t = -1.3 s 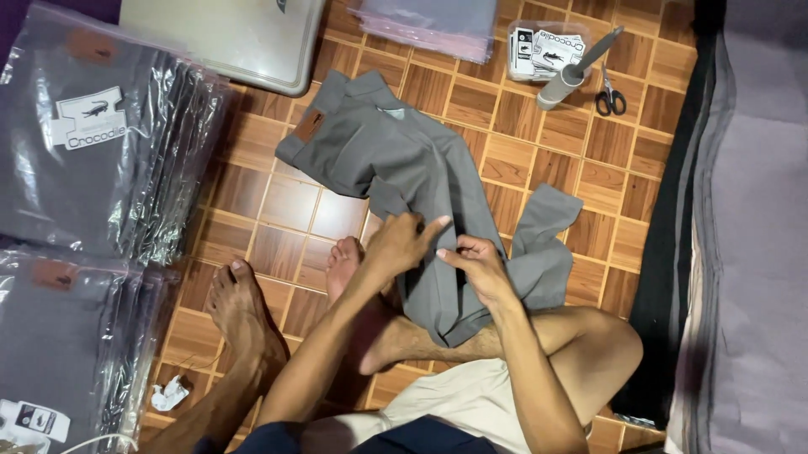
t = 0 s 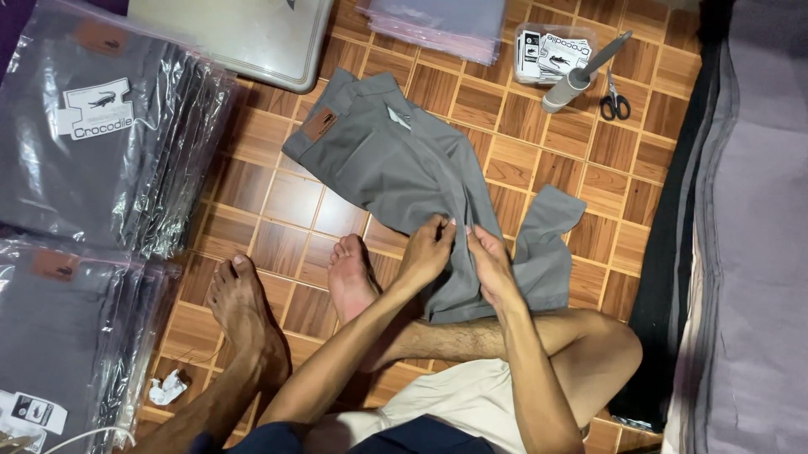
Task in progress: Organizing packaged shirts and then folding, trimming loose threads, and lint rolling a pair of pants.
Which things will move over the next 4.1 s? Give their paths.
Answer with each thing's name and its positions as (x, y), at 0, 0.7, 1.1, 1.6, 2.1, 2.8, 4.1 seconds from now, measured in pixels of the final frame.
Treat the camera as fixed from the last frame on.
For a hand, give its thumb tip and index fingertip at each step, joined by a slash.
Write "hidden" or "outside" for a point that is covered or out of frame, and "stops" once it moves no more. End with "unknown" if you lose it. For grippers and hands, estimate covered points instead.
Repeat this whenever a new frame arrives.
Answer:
left hand: (452, 220)/(451, 234) (436, 201)/(437, 225) (429, 192)/(427, 197) (449, 210)/(441, 214) (434, 196)/(429, 199) (453, 220)/(449, 235) (442, 218)/(435, 212)
right hand: (471, 228)/(459, 226) (479, 219)/(475, 218) (473, 244)/(465, 245) (493, 229)/(484, 229) (478, 225)/(491, 235) (519, 213)/(509, 204) (507, 226)/(500, 248)

